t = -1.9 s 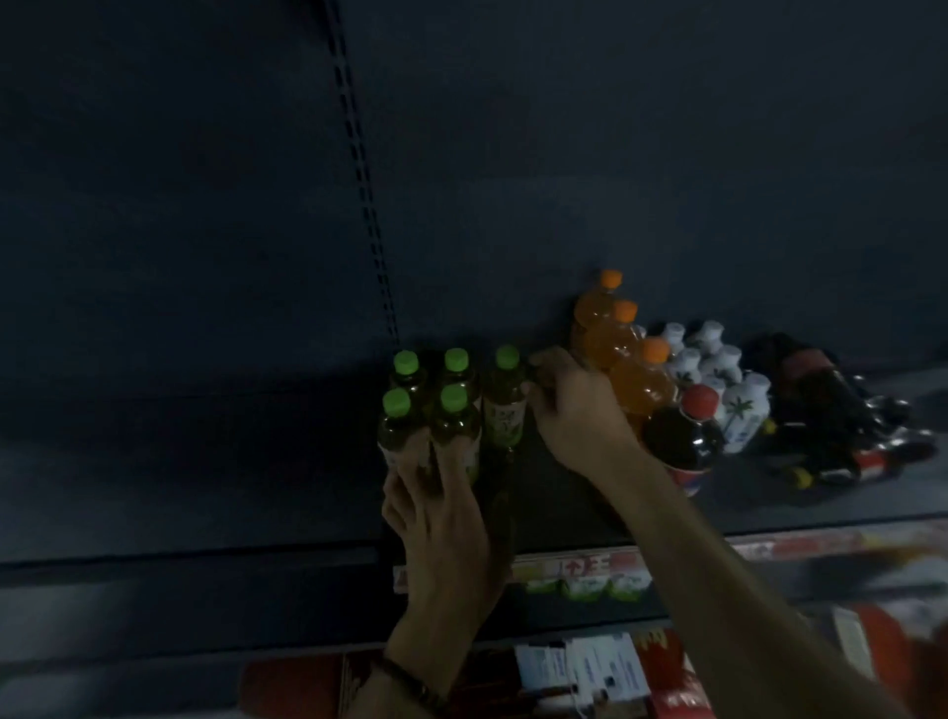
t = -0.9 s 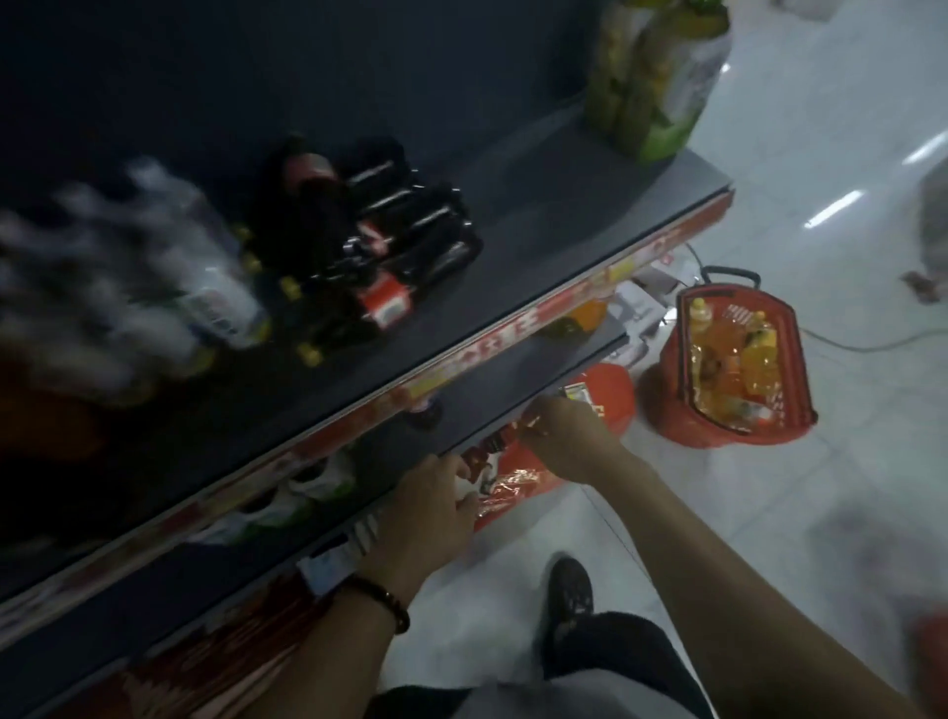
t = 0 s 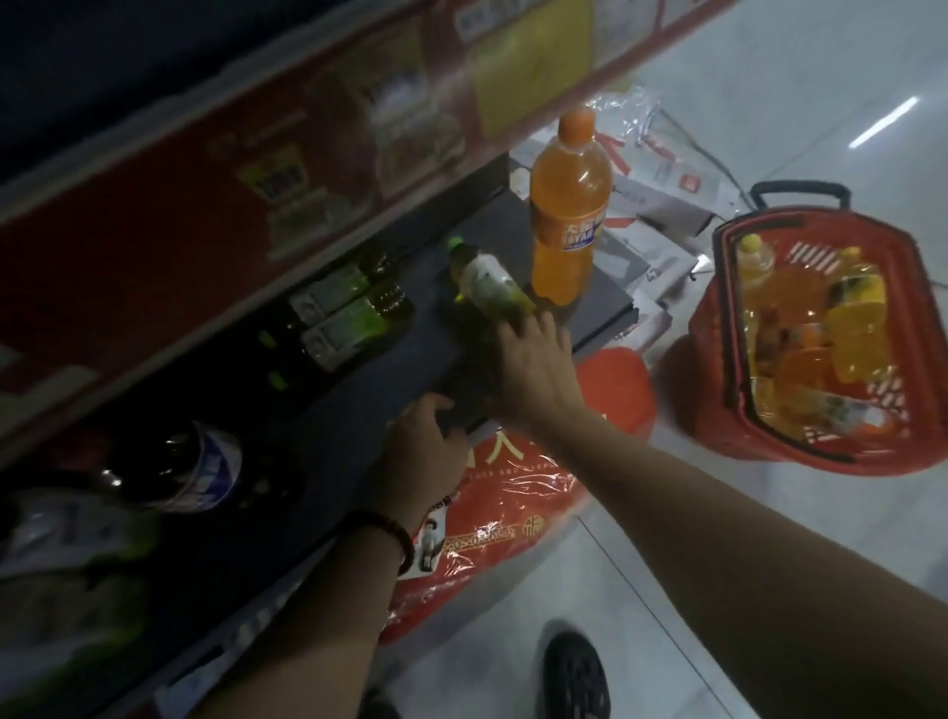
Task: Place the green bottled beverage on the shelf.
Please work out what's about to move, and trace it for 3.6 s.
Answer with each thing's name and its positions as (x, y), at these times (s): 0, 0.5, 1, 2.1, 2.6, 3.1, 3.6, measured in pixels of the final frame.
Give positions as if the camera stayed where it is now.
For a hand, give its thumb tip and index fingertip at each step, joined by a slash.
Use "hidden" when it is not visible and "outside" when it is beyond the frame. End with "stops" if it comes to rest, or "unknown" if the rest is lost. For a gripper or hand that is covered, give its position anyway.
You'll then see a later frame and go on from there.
small green tea bottle: (492, 285) (455, 389) (348, 491) hidden hidden hidden hidden
small green tea bottle: (344, 332) (344, 332) (327, 344) hidden hidden hidden hidden
left hand: (457, 427)/(451, 404) (443, 375)/(457, 393) (353, 461)/(346, 464) unknown
right hand: (484, 391)/(496, 326) (451, 436)/(470, 410) (371, 366)/(343, 302) unknown

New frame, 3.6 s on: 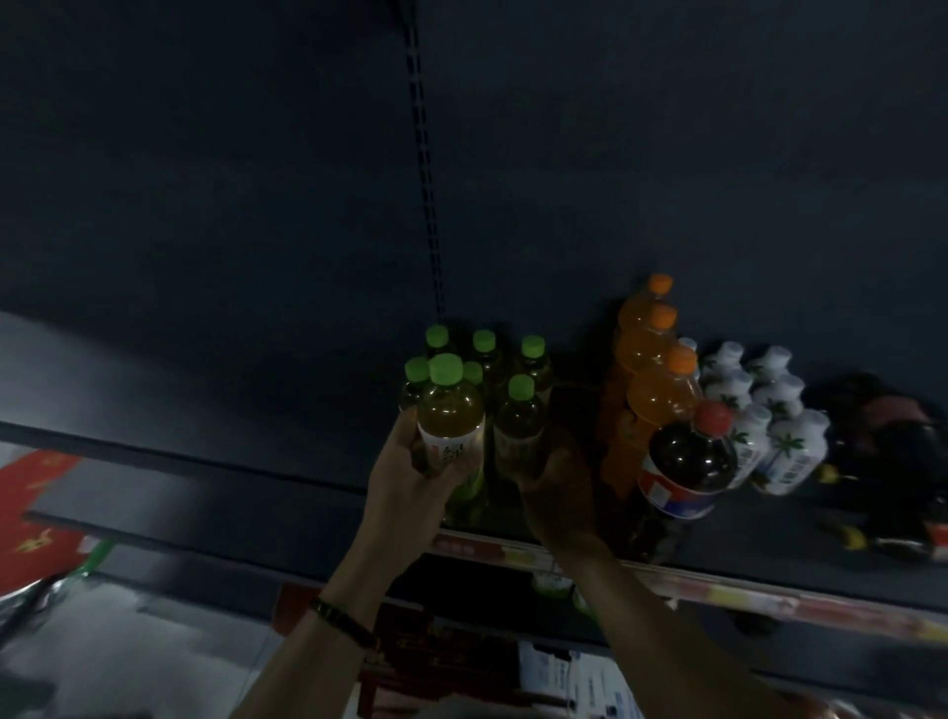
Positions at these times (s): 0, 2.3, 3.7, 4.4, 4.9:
small green tea bottle: (452, 437) (578, 397) hidden hidden hidden
small green tea bottle: hidden hidden hidden (825, 549) (844, 615)
left hand: (478, 455)/(453, 411) (533, 431)/(536, 359) outside (818, 576)/(816, 535) (863, 661)/(828, 617)
right hand: (504, 452)/(523, 424) (572, 359)/(587, 339) outside (890, 683)/(889, 657) (901, 698)/(893, 663)

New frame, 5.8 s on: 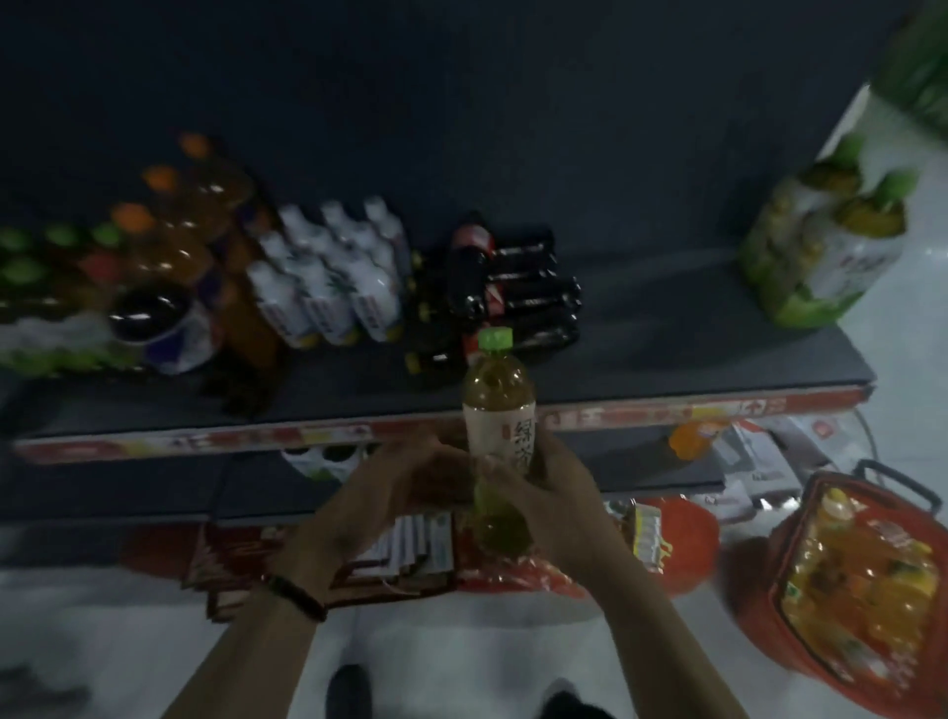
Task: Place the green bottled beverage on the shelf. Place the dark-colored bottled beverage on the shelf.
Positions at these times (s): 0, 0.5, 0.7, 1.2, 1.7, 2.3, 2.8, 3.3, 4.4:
small green tea bottle: (501, 442) (160, 318) (61, 295) (34, 280) (118, 306) (134, 317) stops
dark cola bottle with red cap: (166, 326) (166, 326) (166, 326) (166, 326) (166, 326) (166, 326) (159, 339) (102, 381) (462, 524)
left hand: (439, 438)/(469, 440) (116, 417)/(118, 365) outside/(12, 344) outside/(3, 308) (67, 338)/(30, 259) (76, 337)/(5, 260) (195, 400)/(165, 332) (149, 471)/(163, 387) (469, 572)/(485, 521)
right hand: (484, 463)/(488, 439) outside/(57, 323) outside outside (27, 269)/(68, 261) outside/(21, 204) (75, 290)/(106, 262) outside/(36, 287) (483, 428)/(486, 437)

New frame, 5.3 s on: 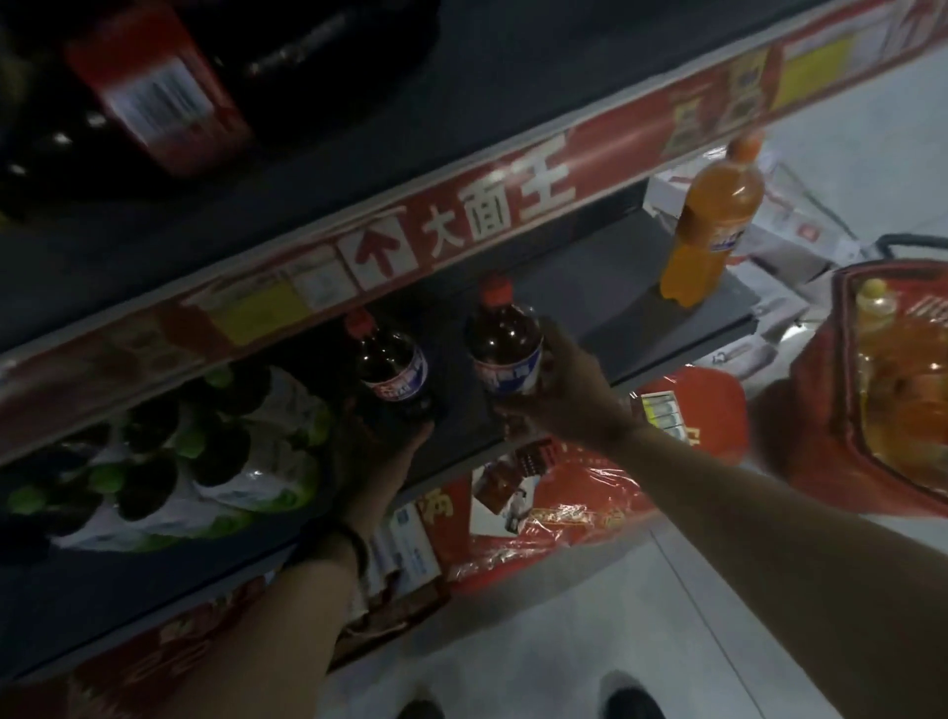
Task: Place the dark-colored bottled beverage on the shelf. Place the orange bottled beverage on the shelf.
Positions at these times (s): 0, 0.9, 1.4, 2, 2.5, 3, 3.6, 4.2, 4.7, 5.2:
dark cola bottle with red cap: (507, 360) (463, 341) (465, 349) stops
large orange soda bottle: outside outside outside outside outside hidden hidden (309, 355) (777, 394) (629, 305)
left hand: (431, 419)/(386, 405) (445, 404)/(379, 366) (399, 453)/(371, 422) unknown
right hand: (501, 411)/(521, 338) (475, 390)/(473, 335) (475, 458)/(470, 424) unknown

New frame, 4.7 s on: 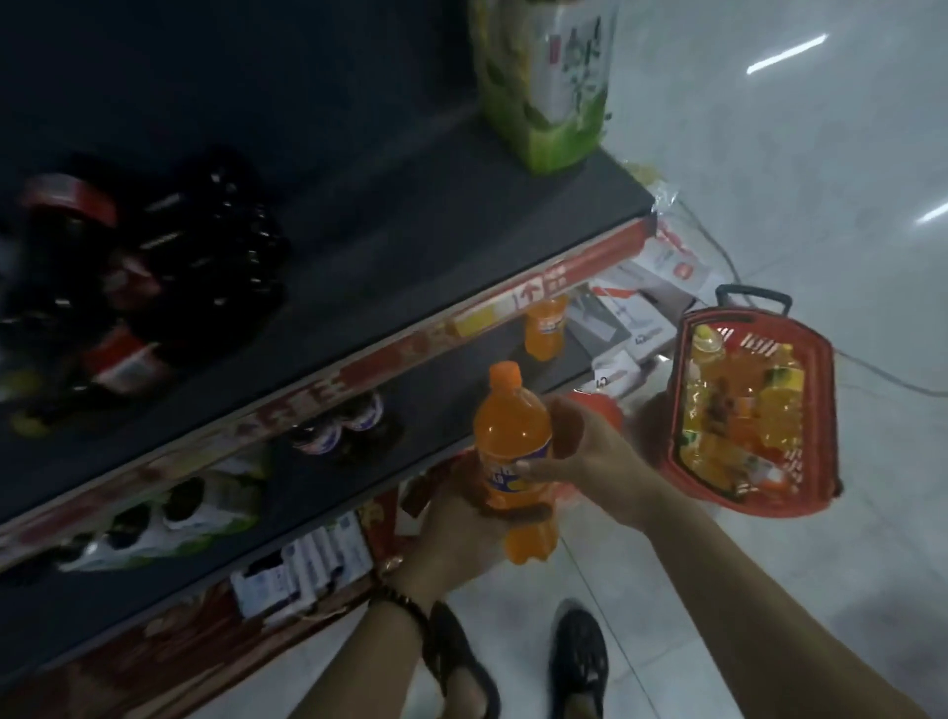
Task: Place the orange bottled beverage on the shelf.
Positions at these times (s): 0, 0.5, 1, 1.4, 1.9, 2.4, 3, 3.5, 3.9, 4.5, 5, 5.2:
large orange soda bottle: (517, 463) (493, 367) (494, 329) (501, 328) (502, 329) (504, 349) stops
large orange soda bottle: (545, 329) (545, 329) (541, 308) (545, 309) (546, 309) (547, 333) stops
left hand: (546, 527)/(528, 471) (522, 397)/(506, 381) (523, 363)/(508, 341) (530, 364)/(515, 346) (531, 366)/(510, 348) (428, 504)/(413, 491) outside outside outside outside outside outside
right hand: (511, 467)/(519, 408) (553, 335)/(575, 308) (533, 342)/(546, 292) (537, 345)/(551, 288) (544, 351)/(560, 323) (480, 432)/(470, 419) outside outside outside unknown

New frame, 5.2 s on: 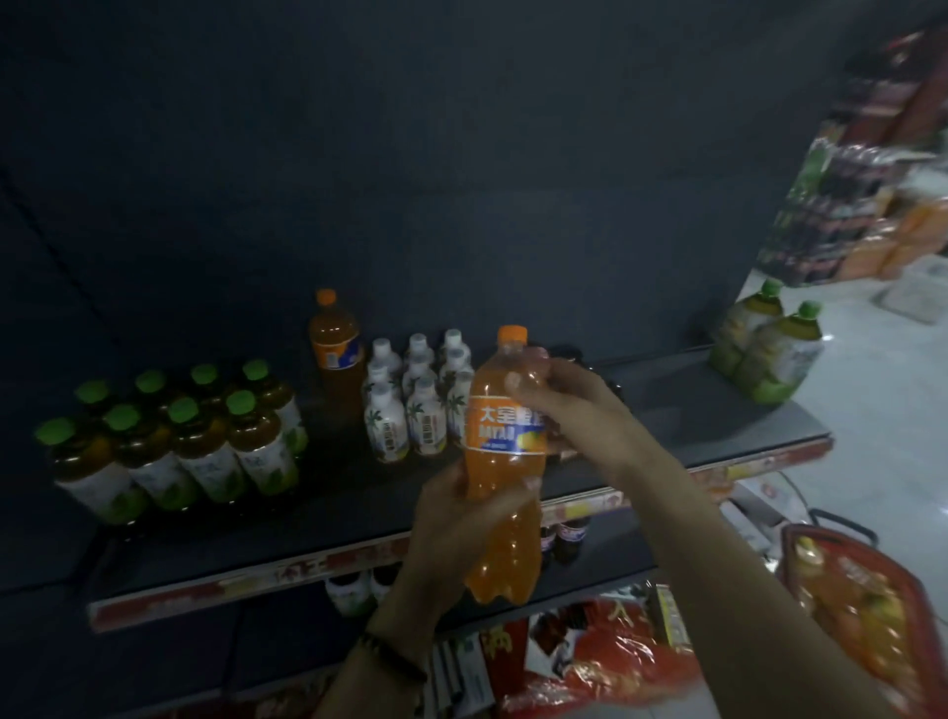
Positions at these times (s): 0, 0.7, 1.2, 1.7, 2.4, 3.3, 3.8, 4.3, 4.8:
large orange soda bottle: (505, 463) (792, 505) (723, 563) (638, 506) (642, 498) (641, 525) (641, 525) hidden hidden
large orange soda bottle: (338, 353) (338, 353) (338, 353) (338, 353) (338, 353) (338, 353) (338, 353) (333, 352) (313, 365)
large orange soda bottle: (699, 506) (699, 506) (699, 506) (704, 489) (704, 487) (699, 512) (699, 512) hidden hidden
left hand: (538, 489)/(521, 464) (818, 548)/(774, 496) (763, 596)/(719, 564) (669, 528)/(644, 523) (670, 522)/(651, 522) (615, 561)/(601, 556) (374, 504)/(354, 497) (310, 486)/(302, 478) (297, 453)/(285, 436)
right hand: (503, 387)/(512, 376) (803, 477)/(783, 441) (772, 532)/(768, 527) (703, 516)/(715, 479) (699, 511)/(711, 487) (641, 539)/(632, 530) (369, 446)/(378, 443) (314, 354)/(348, 318) (284, 360)/(312, 315)

